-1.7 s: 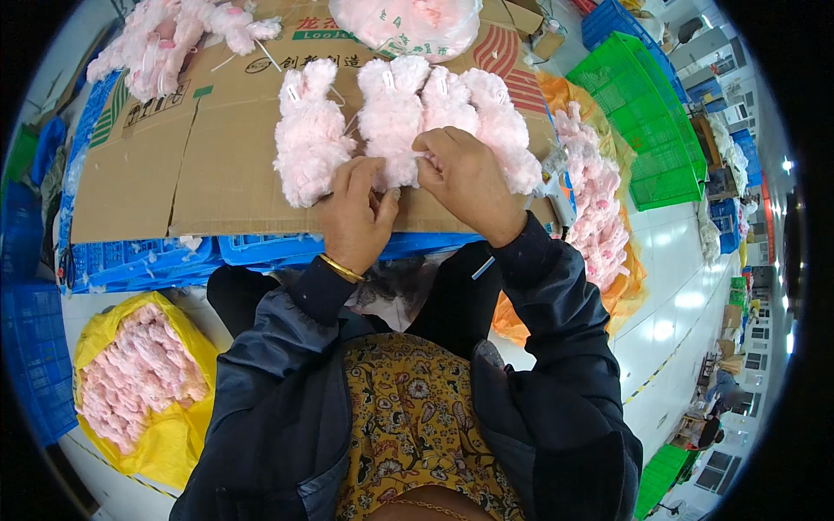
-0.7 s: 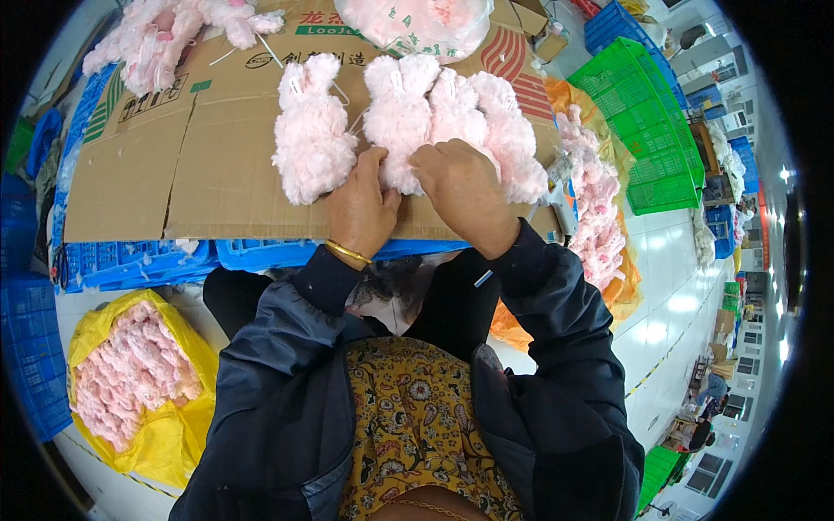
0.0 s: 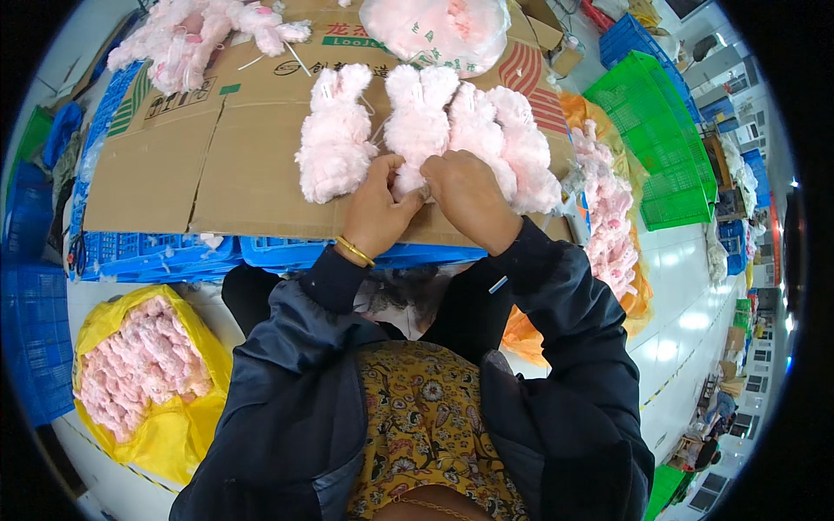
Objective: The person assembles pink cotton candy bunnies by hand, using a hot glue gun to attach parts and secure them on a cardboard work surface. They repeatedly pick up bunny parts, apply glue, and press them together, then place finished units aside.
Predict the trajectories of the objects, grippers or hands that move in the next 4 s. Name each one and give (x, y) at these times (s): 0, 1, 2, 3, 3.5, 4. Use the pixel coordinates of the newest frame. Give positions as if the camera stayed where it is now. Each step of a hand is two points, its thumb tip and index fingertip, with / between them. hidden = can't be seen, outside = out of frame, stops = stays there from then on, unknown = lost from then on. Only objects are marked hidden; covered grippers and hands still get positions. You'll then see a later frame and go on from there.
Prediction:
pink plush bunny: (417, 128) (395, 146) (396, 139) (381, 130) stops
small pink pom-pom tail: hidden hidden (521, 154) (466, 233) (470, 245) (500, 201)
left hand: (423, 192)/(400, 162) (398, 194)/(380, 181) (394, 188)/(380, 172) (452, 222)/(458, 216) (459, 237)/(463, 232) (486, 204)/(493, 197)
right hand: (434, 181)/(434, 179) (460, 38)/(456, 39) (518, 152)/(507, 149) (477, 247)/(481, 227) (479, 253)/(486, 244) (506, 212)/(514, 199)

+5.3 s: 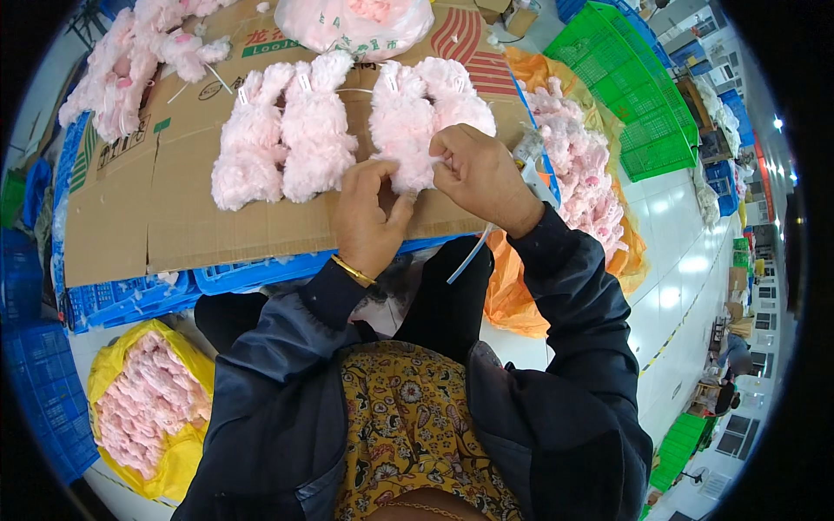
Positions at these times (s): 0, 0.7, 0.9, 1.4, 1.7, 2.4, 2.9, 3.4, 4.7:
pink plush bunny: (403, 125) (401, 123) (391, 123) (378, 124) (382, 125) (386, 141) (385, 137) (372, 132) (365, 137)
small pink pom-pom tail: hidden hidden hidden hidden hidden hidden hidden (456, 168) (443, 206)
left hand: (405, 195)/(394, 166) (405, 189)/(390, 148) (393, 192)/(378, 154) (392, 179)/(362, 160) (385, 171)/(353, 160) (379, 186)/(356, 171) (379, 181)/(357, 162) (377, 180)/(350, 165) (428, 201)/(437, 203)
right hand: (443, 165)/(443, 152) (431, 167)/(429, 164) (416, 168)/(419, 169) (401, 172)/(398, 171) (399, 177)/(394, 169) (376, 28)/(376, 26) (429, 23)/(424, 28) (474, 175)/(476, 169) (452, 217)/(451, 205)

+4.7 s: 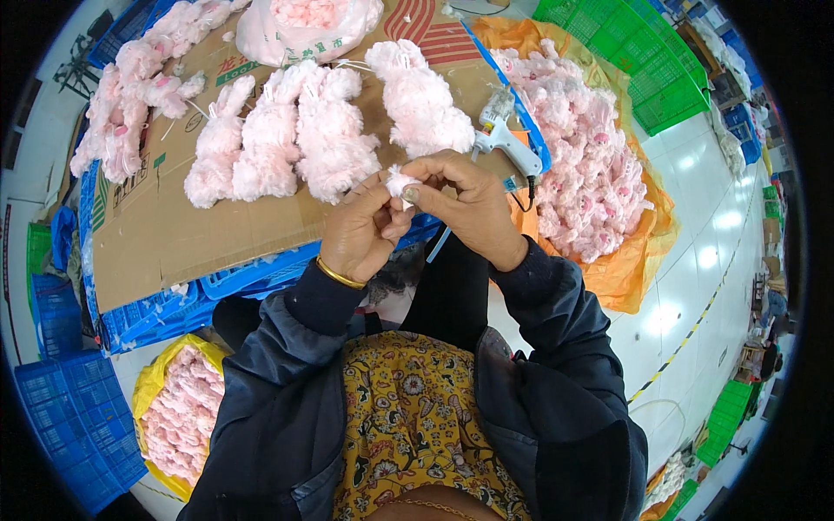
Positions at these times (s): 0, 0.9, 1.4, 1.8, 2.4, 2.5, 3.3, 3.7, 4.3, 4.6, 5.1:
pink plush bunny: (420, 102) (420, 102) (420, 102) (420, 102) (416, 99) (415, 99) (397, 112) (400, 109) (402, 105) (394, 108) (396, 102)
small pink pom-pom tail: (400, 184) (421, 190) (427, 189) (470, 140) (448, 132) (445, 133) hidden hidden hidden hidden hidden
left hand: (385, 181)/(395, 182) (403, 191)/(415, 188) (410, 181)/(422, 182) (427, 169)/(425, 161) (431, 168)/(412, 136) (429, 166)/(409, 132) (407, 184)/(387, 145) (418, 175)/(392, 145) (412, 161)/(387, 153) (402, 160)/(377, 150) (413, 160)/(391, 147)
right hand: (408, 193)/(407, 181) (428, 203)/(424, 175) (436, 193)/(434, 180) (468, 148)/(473, 136) (454, 135)/(453, 122) (453, 136)/(451, 124) (430, 166)/(426, 163) (426, 160)/(421, 153) (433, 152)/(423, 135) (419, 163)/(415, 142) (426, 156)/(430, 138)

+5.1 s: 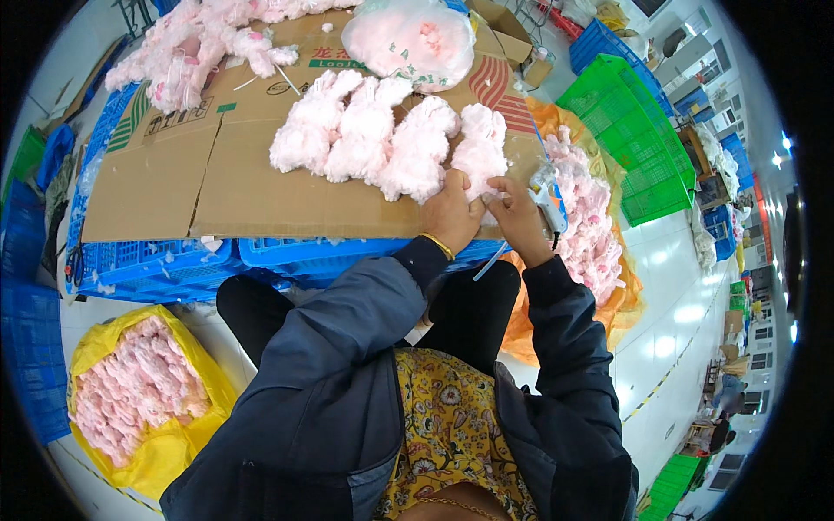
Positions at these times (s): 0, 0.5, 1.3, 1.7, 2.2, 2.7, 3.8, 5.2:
pink plush bunny: (480, 148) (479, 152) (475, 156) (473, 156) (473, 157) (475, 165) stops
hot glue gun: (547, 199) (547, 199) (547, 199) (547, 199) (547, 199) (547, 199) (547, 199) (586, 211)
left hand: (476, 198)/(463, 182) (482, 204)/(474, 189) (440, 234)/(441, 211) (289, 186)/(287, 175) (287, 148)/(286, 132) (273, 137)/(273, 134) (397, 180)/(406, 163) (406, 167)/(411, 158)
right hand: (486, 198)/(490, 185) (491, 204)/(501, 187) (483, 196)/(489, 179) (480, 195)/(486, 177) (476, 201)/(485, 183) (509, 208)/(508, 194) (516, 234)/(523, 219) (583, 219)/(579, 206)

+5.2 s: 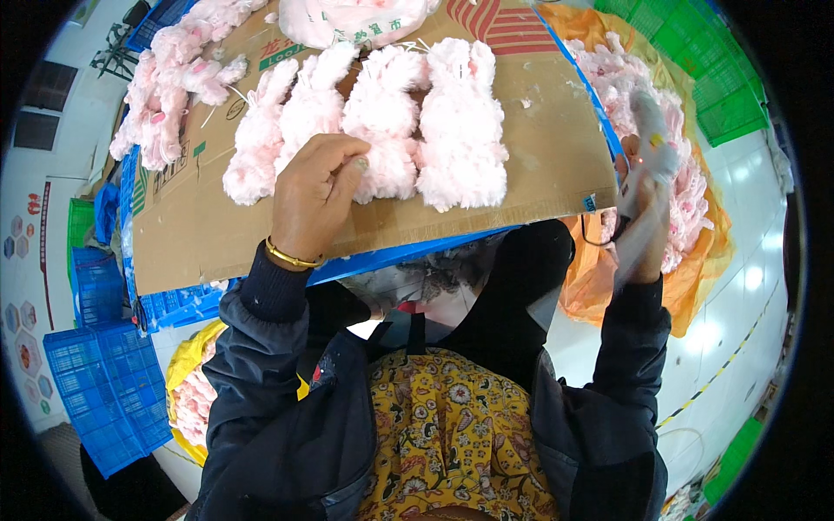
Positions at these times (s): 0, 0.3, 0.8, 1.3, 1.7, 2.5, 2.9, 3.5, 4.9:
hot glue gun: (649, 156) (589, 216) (449, 228) (433, 224) (426, 221) (418, 225) (434, 229) (597, 189) (564, 139)
left hand: (357, 164)/(362, 149) (354, 161)/(366, 149) (351, 160)/(362, 148) (348, 162)/(362, 148) (347, 161)/(360, 148) (361, 169)/(361, 161) (361, 171)/(362, 161) (359, 171)/(360, 160) (439, 179)/(437, 170)
right hand: (645, 173)/(639, 146) (578, 256)/(547, 208) (430, 271)/(444, 235) (419, 263)/(435, 227) (410, 261)/(428, 222) (416, 251)/(434, 231) (428, 256)/(441, 221) (577, 193)/(556, 186) (558, 165)/(577, 141)

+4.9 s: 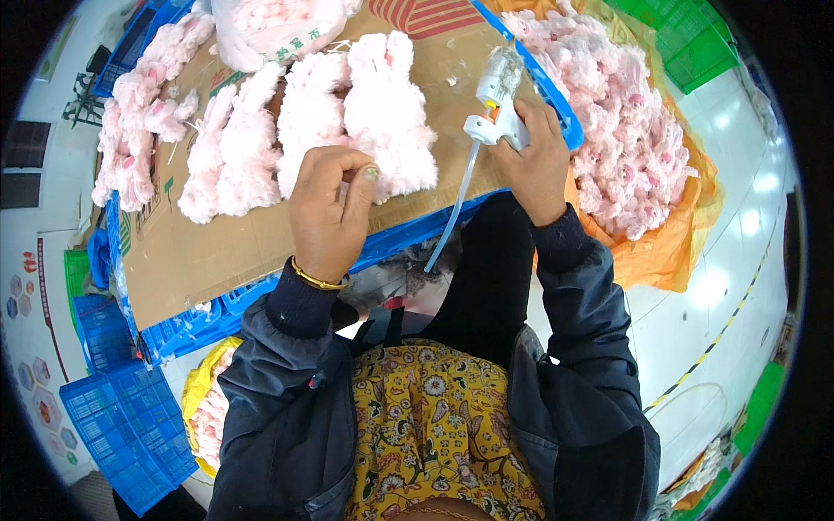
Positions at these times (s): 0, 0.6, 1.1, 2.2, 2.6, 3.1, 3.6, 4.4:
pink plush bunny: (387, 117) (387, 117) (387, 117) (387, 117) (386, 105) (386, 106) (380, 98) (373, 109)
hot glue gun: (499, 107) (515, 181) (463, 223) (442, 226) (453, 232) (483, 108) (486, 112) (520, 70)
left hand: (368, 172)/(364, 165) (370, 165)/(375, 152) (365, 166)/(374, 151) (372, 166)/(373, 157) (378, 170)/(380, 161) (386, 170)/(367, 154) (387, 163)/(373, 159) (376, 159)/(352, 160)
right hand: (499, 135)/(515, 106) (497, 223)/(489, 191) (448, 263)/(458, 218) (448, 246)/(454, 212) (460, 249)/(464, 218) (505, 131)/(508, 96) (431, 153)/(414, 128) (507, 104)/(507, 72)

